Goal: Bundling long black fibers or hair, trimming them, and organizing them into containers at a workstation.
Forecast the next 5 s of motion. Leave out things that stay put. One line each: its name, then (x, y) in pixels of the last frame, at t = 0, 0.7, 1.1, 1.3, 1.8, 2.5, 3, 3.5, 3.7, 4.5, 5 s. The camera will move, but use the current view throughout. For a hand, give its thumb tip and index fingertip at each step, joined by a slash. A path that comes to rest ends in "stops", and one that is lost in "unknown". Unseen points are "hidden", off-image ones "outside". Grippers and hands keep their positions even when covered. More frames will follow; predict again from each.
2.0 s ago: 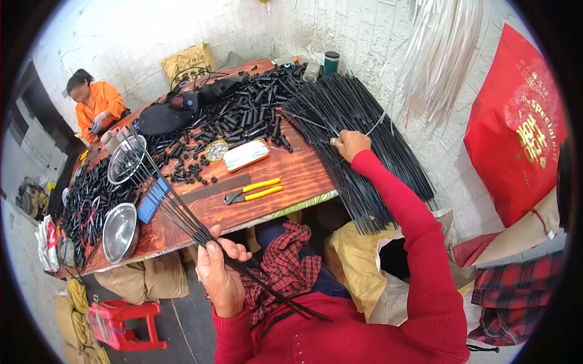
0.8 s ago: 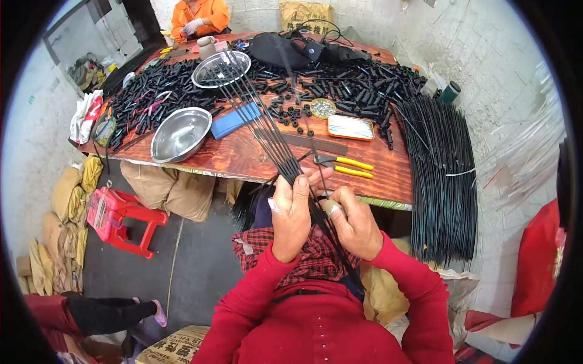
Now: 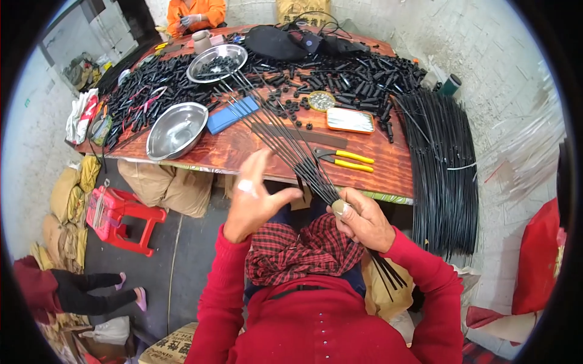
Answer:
bundle of black umbrella ribs: (315, 179) (309, 189) (307, 193) (307, 193) (309, 194) (308, 194) (303, 200) (308, 204) (308, 201) (286, 151) (278, 150)
left hand: (295, 184)/(284, 157) (309, 189)/(311, 164) (308, 206)/(310, 206) (310, 201)/(312, 202) (309, 201)/(311, 201) (312, 202)/(314, 205) (305, 203)/(301, 176) (319, 209)/(331, 201) (317, 213)/(324, 205) (287, 134)/(298, 122) (289, 133)/(296, 129)
right hand: (339, 204)/(330, 209) (327, 203)/(324, 209) (325, 213)/(324, 215) (326, 212)/(324, 217) (327, 207)/(325, 216) (327, 209)/(324, 217) (323, 216)/(318, 223) (318, 211)/(306, 227) (320, 209)/(311, 225) (297, 158)/(287, 169) (283, 154)/(275, 165)

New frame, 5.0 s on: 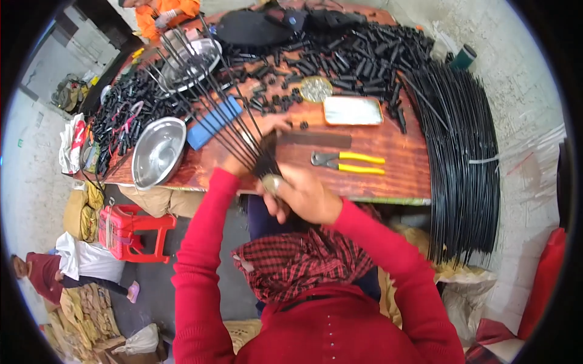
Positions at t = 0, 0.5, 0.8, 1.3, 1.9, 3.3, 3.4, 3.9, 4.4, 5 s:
bundle of black umbrella ribs: (265, 166) (257, 168) (278, 187) (279, 179) (283, 183) (272, 176) (270, 176) (275, 167) (285, 176) (284, 175)
left hand: (278, 136)/(285, 130) (272, 131)/(284, 125) (275, 150)/(295, 135) (267, 191)/(300, 170) (292, 184)/(309, 163) (268, 211)/(274, 175) (268, 205)/(274, 181) (270, 196)/(275, 178) (271, 191)/(274, 175) (276, 194)/(279, 177)
right hand: (268, 178)/(262, 190) (279, 204)/(274, 207) (286, 209)/(284, 205) (286, 203)/(283, 197) (293, 199)/(291, 185) (269, 200)/(263, 181) (268, 201)/(263, 181) (268, 201)/(262, 175) (345, 110)/(342, 108) (348, 103)/(347, 102)

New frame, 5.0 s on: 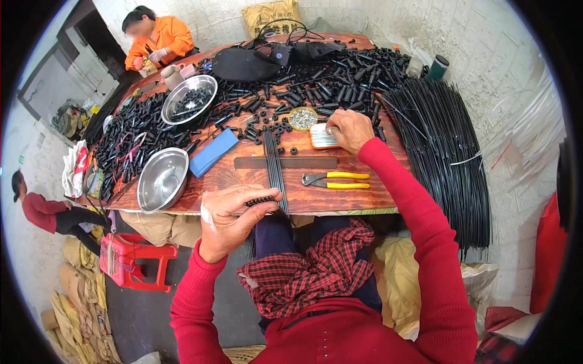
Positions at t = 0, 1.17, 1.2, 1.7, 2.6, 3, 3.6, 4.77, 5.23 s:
bundle of black umbrella ribs: (278, 189) (270, 193) (270, 193) (271, 196) (279, 202) (281, 203) (271, 176) (274, 173) (271, 205)
thin silver wire: (326, 133) (292, 192) (291, 192) (290, 193) (291, 201) (290, 201) (254, 210) (232, 221) (267, 210)
left hand: (272, 205)/(274, 191) (277, 203)/(281, 190) (278, 203)/(282, 190) (282, 204)/(285, 188) (293, 213)/(294, 193) (295, 216)/(295, 191) (296, 216)/(298, 202) (286, 203)/(290, 177) (282, 191)/(280, 167)
right hand: (333, 128)/(333, 127) (326, 189)/(300, 187) (327, 190)/(300, 187) (316, 198)/(300, 186) (311, 200)/(291, 193) (310, 199)/(290, 193) (281, 210)/(266, 195) (258, 215)/(243, 206) (268, 199)/(252, 148)

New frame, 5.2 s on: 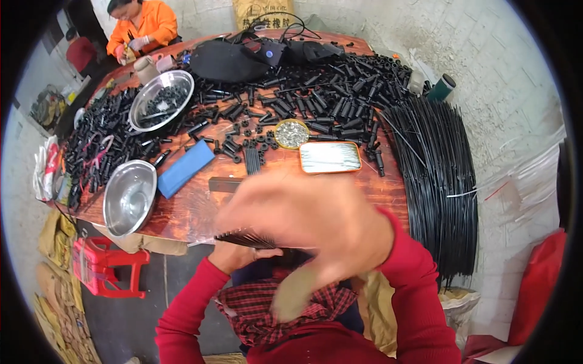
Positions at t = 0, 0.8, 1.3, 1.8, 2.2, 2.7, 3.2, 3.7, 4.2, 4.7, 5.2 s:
bundle of black umbrella ribs: (255, 238) (266, 233) stops
thin silver wire: (251, 244) (273, 272) (296, 281) (310, 290) (314, 291) (314, 295) (314, 299) (314, 298) (314, 296) (314, 297) (306, 266)
thin silver wire: hidden hidden (320, 145) (272, 149) (266, 148) (266, 149) (265, 149) (264, 149) (258, 148) stops
left hand: (268, 225)/(265, 192) (279, 244)/(275, 200) (267, 242)/(275, 200) (272, 238)/(277, 202) (279, 244)/(277, 202) unknown
right hand: (264, 279)/(240, 210) (327, 148)/(324, 144) (329, 140)/(326, 137) (282, 147)/(278, 145) (284, 147)/(272, 144) (286, 148)/(271, 144) (284, 147)/(272, 144) (277, 151)/(270, 146) (270, 148)/(261, 143) (270, 147)/(254, 145) (272, 144)/(257, 136)

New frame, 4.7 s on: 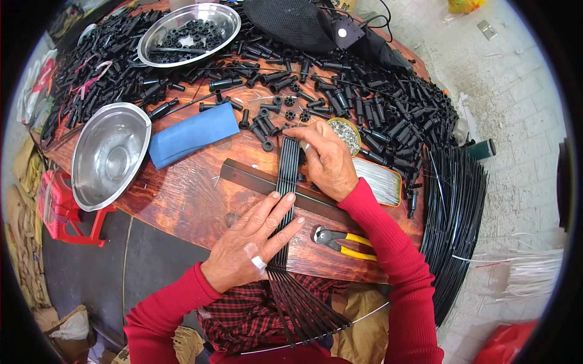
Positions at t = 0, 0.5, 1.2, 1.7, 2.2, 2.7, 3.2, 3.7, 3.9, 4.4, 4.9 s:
bundle of black umbrella ribs: (279, 253) (281, 253) (280, 266) (277, 277) (276, 276) (270, 283) (258, 286) stops
thin silver wire: (319, 337) (315, 299) (305, 292) (286, 315) (271, 317) (266, 349) (228, 355) (241, 363) outside outside outside
thin silver wire: (291, 138) (294, 138) (289, 170) (287, 181) (288, 180) (287, 180) (276, 179) stops
thin silver wire: hidden hidden hidden hidden hidden hidden (371, 177) (338, 166) (303, 167) stops
left hand: (286, 264)/(301, 220) (290, 265)/(301, 219) (285, 286)/(295, 243) (279, 288)/(294, 256) (278, 285)/(289, 254) (282, 298)/(288, 257) (270, 295)/(278, 258) (274, 300)/(280, 258) stops
right hand: (310, 143)/(292, 134) (319, 144)/(305, 126) (282, 322)/(272, 308) (274, 334)/(266, 325) (288, 329)/(270, 314) (371, 184)/(374, 179) (378, 180)/(382, 174) (363, 177)/(350, 163) (333, 178)/(313, 164) (331, 172)/(312, 159) (331, 171)/(314, 161)

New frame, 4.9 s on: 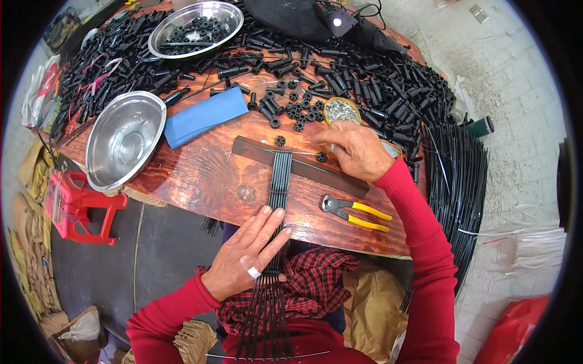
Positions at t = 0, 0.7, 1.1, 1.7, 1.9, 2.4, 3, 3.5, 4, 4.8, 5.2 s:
thin silver wire: (310, 142) (304, 146) (306, 143) (305, 146) (305, 146) (305, 146) (305, 146) (304, 146) (299, 145) stops
right hand: (335, 145)/(319, 136) (327, 147)/(303, 141) (330, 147)/(305, 139) (329, 147)/(303, 142) (330, 148)/(305, 141) (329, 148)/(304, 143) (332, 149)/(305, 140) (329, 150)/(304, 140) (322, 146)/(306, 138) stops

